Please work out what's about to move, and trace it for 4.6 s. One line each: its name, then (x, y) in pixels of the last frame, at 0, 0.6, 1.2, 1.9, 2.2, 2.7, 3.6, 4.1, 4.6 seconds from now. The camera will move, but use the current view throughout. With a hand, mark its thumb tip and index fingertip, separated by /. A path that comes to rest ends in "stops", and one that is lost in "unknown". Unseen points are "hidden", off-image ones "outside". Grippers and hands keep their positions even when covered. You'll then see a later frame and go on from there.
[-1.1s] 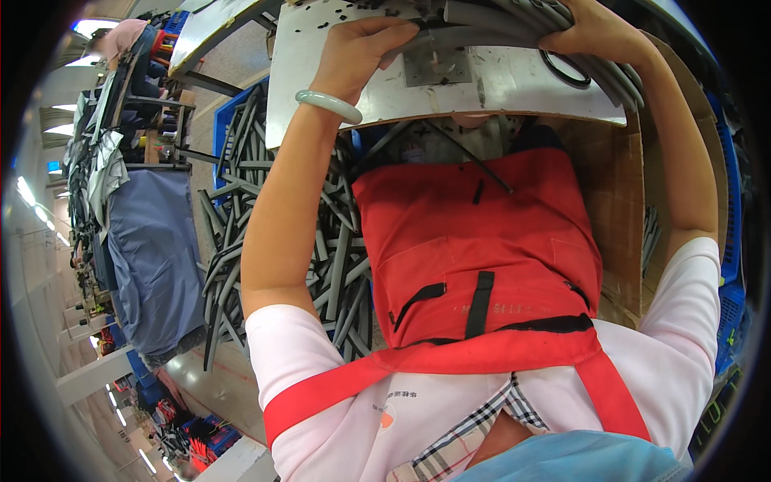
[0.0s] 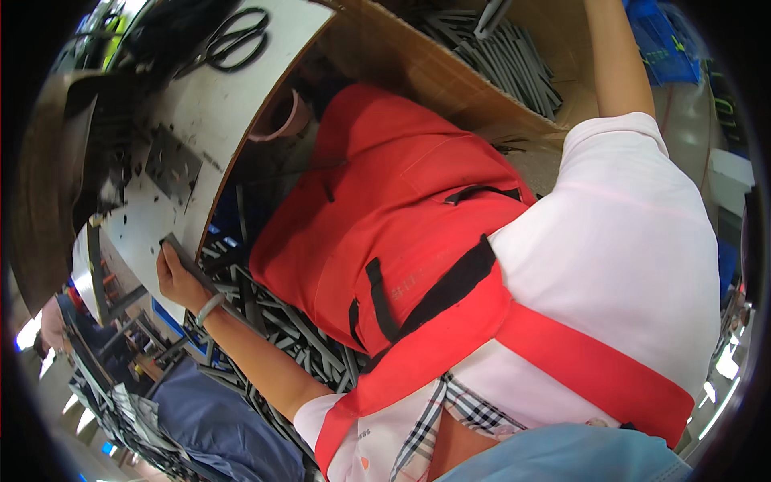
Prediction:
bundle of grey tubular strips: (492, 17) (506, 74) (514, 60) hidden hidden hidden hidden hidden hidden
grey tubular strip: (181, 255) (177, 258) (422, 223) (309, 219) (286, 158) (265, 150) (166, 134) (160, 117) (191, 114)
grey tubular strip: hidden hidden (275, 356) (315, 373) (231, 288) (247, 246) (154, 209) (194, 256) (246, 305)
left hand: (166, 246)/(168, 242) (161, 251)/(163, 249) (411, 227)/(402, 215) (311, 269)/(311, 273) (303, 274)/(271, 241) (232, 226)/(244, 206) (147, 199)/(150, 189) (128, 207)/(134, 203) (230, 144)/(221, 127)

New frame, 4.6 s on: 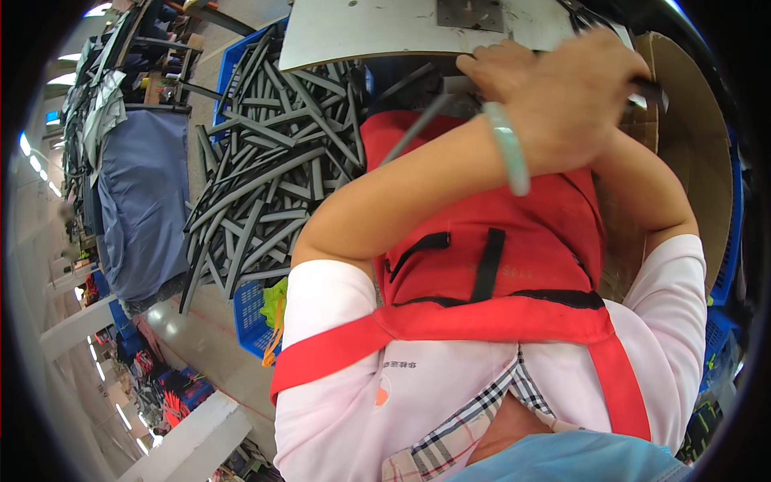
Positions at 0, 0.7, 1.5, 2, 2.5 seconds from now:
grey tubular strip: (571, 25) (610, 94) (628, 74) (607, 22) (592, 2)
grey tubular strip: (416, 127) (399, 118) (528, 38) outside outside
left hand: (617, 91)/(617, 78) (477, 55)/(473, 57) (471, 27)/(465, 22) outside outside
right hand: (482, 85)/(478, 67) (530, 59)/(531, 45) (537, 48)/(527, 13) (525, 7)/outside outside

